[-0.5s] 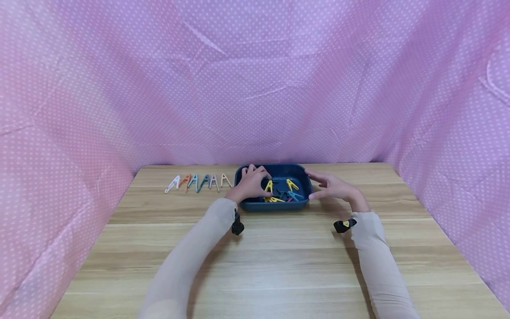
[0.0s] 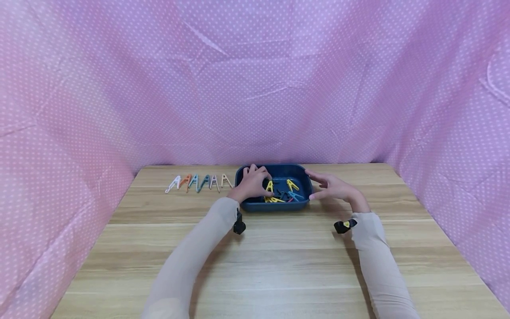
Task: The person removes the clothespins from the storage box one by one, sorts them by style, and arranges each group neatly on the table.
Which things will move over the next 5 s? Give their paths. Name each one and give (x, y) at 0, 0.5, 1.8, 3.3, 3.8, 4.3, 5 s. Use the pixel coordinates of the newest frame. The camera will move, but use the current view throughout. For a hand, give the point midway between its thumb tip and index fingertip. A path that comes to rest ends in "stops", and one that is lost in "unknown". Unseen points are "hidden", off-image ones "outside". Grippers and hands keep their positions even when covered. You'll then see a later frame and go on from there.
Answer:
yellow clothespin: (270, 187) (269, 186) (269, 185) (223, 181) (223, 191) (224, 195) (223, 196)
left hand: (271, 189) (271, 189) (270, 190) (223, 182) (224, 194) (224, 198) (224, 199)

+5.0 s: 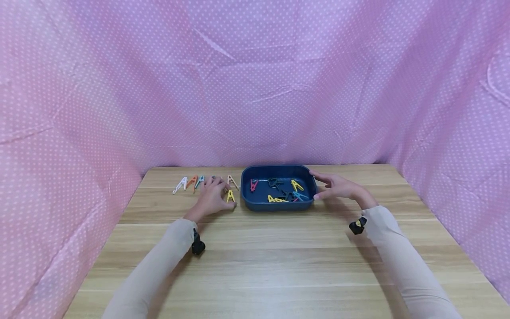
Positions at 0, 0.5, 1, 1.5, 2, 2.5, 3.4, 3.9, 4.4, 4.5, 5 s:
yellow clothespin: (270, 199) (270, 199) (270, 199) (270, 199) (270, 199) (270, 199) (271, 197) (270, 193) (271, 189) (270, 188) (262, 182)
left hand: (230, 199) (232, 196) (234, 183) (252, 178) (267, 192) (272, 197) (269, 198) (269, 195) (268, 191) (267, 190) (258, 185)

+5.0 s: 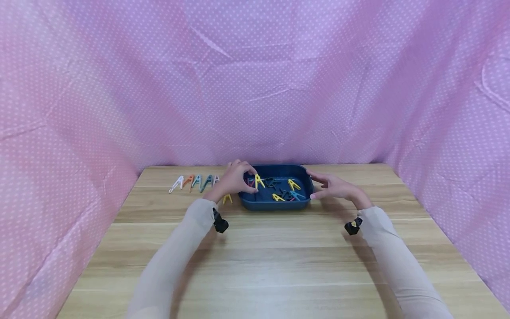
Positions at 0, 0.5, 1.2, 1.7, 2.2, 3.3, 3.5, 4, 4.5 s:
yellow clothespin: (259, 182) (238, 176) (218, 186) (215, 192) (217, 194) stops
left hand: (254, 184) (233, 180) (213, 189) (210, 194) (212, 199) (215, 199) (215, 198) (218, 192) (231, 182)

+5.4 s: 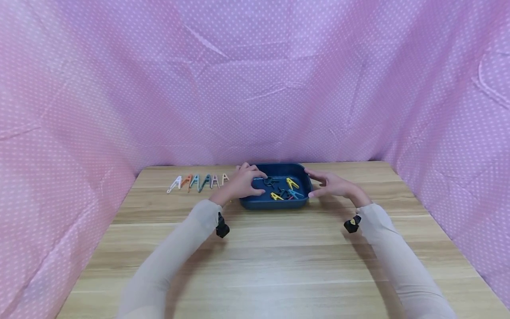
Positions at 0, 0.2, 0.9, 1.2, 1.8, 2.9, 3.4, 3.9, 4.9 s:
yellow clothespin: (276, 197) (276, 197) (276, 197) (276, 198) (274, 196) (257, 179) (244, 174) (223, 174) (203, 187)
left hand: (264, 186) (270, 191) (272, 197) (270, 198) (268, 197) (252, 179) (239, 172) (215, 173) (198, 187)

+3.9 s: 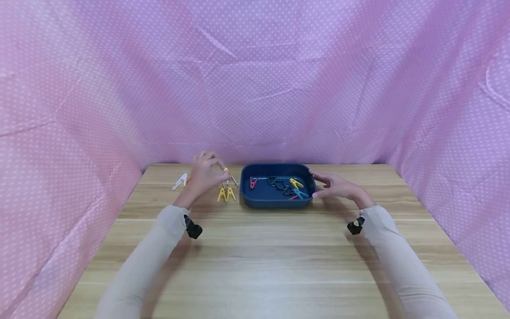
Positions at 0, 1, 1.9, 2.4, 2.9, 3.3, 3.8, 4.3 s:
yellow clothespin: (229, 173) (209, 185) (210, 197) stops
left hand: (222, 172) (204, 185) (208, 192) (211, 191) (211, 185) (212, 181) (225, 177) (247, 176)

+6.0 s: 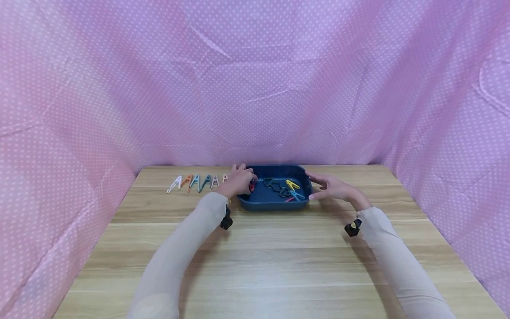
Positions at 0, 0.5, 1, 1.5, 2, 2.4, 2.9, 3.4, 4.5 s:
red clothespin: (252, 186) (252, 188) (253, 187) (254, 186) (255, 183) (251, 183) (235, 176) (212, 179) (196, 188)
left hand: (252, 188) (251, 191) (252, 194) (255, 192) (255, 188) (253, 183) (234, 175) (211, 178) (197, 192)

